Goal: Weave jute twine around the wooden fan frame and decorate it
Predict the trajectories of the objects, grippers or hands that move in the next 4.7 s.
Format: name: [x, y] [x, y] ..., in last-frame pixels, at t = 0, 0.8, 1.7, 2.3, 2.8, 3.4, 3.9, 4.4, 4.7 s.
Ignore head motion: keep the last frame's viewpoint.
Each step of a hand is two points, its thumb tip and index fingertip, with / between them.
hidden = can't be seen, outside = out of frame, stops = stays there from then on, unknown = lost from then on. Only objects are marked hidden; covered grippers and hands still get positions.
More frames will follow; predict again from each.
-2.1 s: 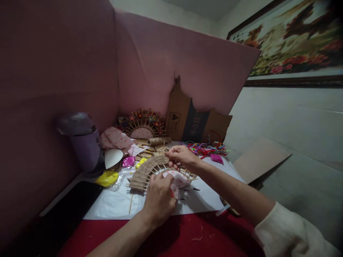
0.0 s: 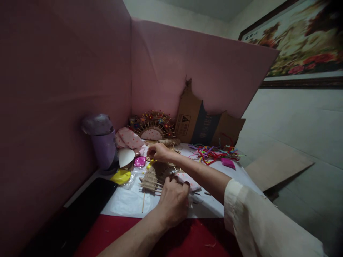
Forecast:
left hand: [185, 200]/[187, 193] [182, 189]/[182, 189] stops

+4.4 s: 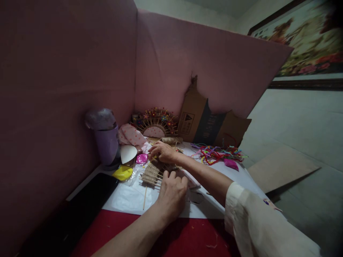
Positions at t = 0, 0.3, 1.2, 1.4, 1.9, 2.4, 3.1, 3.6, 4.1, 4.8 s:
small plastic bag of red clay: hidden hidden [175, 175] [177, 178] [181, 182] [180, 178] stops
left hand: [183, 188]/[184, 188] [182, 189]/[184, 188] [183, 173]/[179, 168] [181, 177]/[182, 168] [178, 180]/[185, 171] [179, 177]/[183, 169] [181, 176]/[181, 169] [181, 176]/[182, 170] [180, 177]/[182, 171] [184, 178]/[183, 172]
right hand: [159, 156]/[149, 159] [151, 157]/[149, 158] [182, 164]/[184, 169] [183, 177]/[180, 178] [182, 183]/[182, 184] [183, 174]/[186, 177] [192, 163]/[189, 167] [195, 165]/[191, 166] [196, 170]/[198, 177] [196, 181]/[192, 178]

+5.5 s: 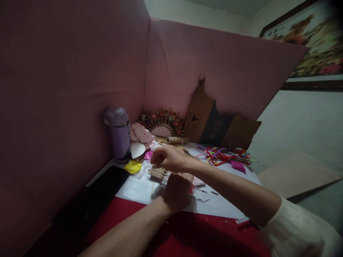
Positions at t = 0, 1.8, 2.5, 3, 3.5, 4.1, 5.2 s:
small plastic bag of red clay: [191, 190] [191, 190] [191, 190] [191, 190] [191, 188] [190, 182] [187, 180]
left hand: [187, 188]/[192, 182] [189, 186]/[193, 175] unknown
right hand: [154, 167]/[153, 165] [150, 169]/[146, 173] [150, 169]/[148, 174] [151, 168]/[146, 172] [153, 168]/[147, 172] [164, 146]/[161, 148] [191, 176]/[188, 178]

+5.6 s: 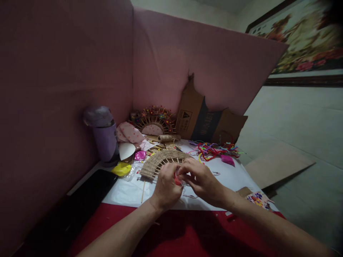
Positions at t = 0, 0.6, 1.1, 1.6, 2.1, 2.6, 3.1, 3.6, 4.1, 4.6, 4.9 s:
small plastic bag of red clay: [178, 180] [179, 179] [177, 178] [178, 177] [177, 176] [176, 179] [176, 179] [180, 176] [183, 176] [187, 181] [188, 182]
left hand: [179, 177]/[183, 175] [181, 177]/[183, 176] [177, 177]/[181, 172] [180, 175]/[181, 173] [180, 176]/[182, 172] [176, 177]/[180, 172] [173, 179]/[180, 171] [189, 182]/[186, 169] [184, 166]/[182, 170] [188, 172]/[186, 173] [189, 174]/[188, 173]
right hand: [180, 175]/[181, 179] [182, 171]/[185, 176] [193, 162]/[194, 170] [183, 175]/[182, 176] [190, 182]/[177, 179] [190, 191]/[183, 192] [192, 194]/[181, 197] [186, 180]/[186, 181] [191, 169]/[191, 164] [194, 173]/[191, 174] [193, 176]/[191, 175]

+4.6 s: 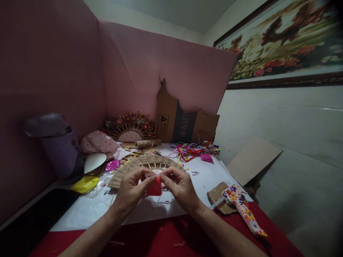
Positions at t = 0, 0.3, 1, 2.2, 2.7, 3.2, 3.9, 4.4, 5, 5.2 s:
small plastic bag of red clay: [154, 186] [156, 188] [156, 192] [161, 196] [161, 193] [161, 196] [160, 199] [159, 198] [160, 191] [154, 189]
left hand: [155, 176]/[155, 179] [157, 179]/[157, 178] [158, 180]/[157, 180] [160, 182]/[159, 180] [160, 181]/[159, 181] [162, 182]/[160, 182] [163, 183]/[160, 185] [162, 183]/[160, 183] [162, 182]/[162, 178] [162, 182]/[164, 179]

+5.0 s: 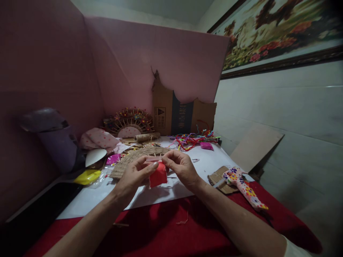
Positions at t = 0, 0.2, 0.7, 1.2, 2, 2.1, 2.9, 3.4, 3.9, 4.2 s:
small plastic bag of red clay: [158, 174] [152, 173] [151, 175] [150, 175] [150, 176] [148, 174] [148, 174] [157, 173] stops
left hand: [159, 165]/[160, 163] [159, 165]/[161, 164] [157, 166]/[158, 170] [158, 164]/[157, 171] [156, 161]/[156, 168] [154, 160]/[154, 167] [154, 156]/[150, 170] [156, 163]/[154, 164] stops
right hand: [161, 160]/[163, 163] [161, 159]/[162, 164] [159, 162]/[162, 167] [157, 167]/[160, 168] [158, 164]/[160, 170] [158, 163]/[160, 169] [157, 166]/[161, 170] [163, 157]/[165, 166] [159, 163]/[161, 165] [161, 160]/[161, 164]

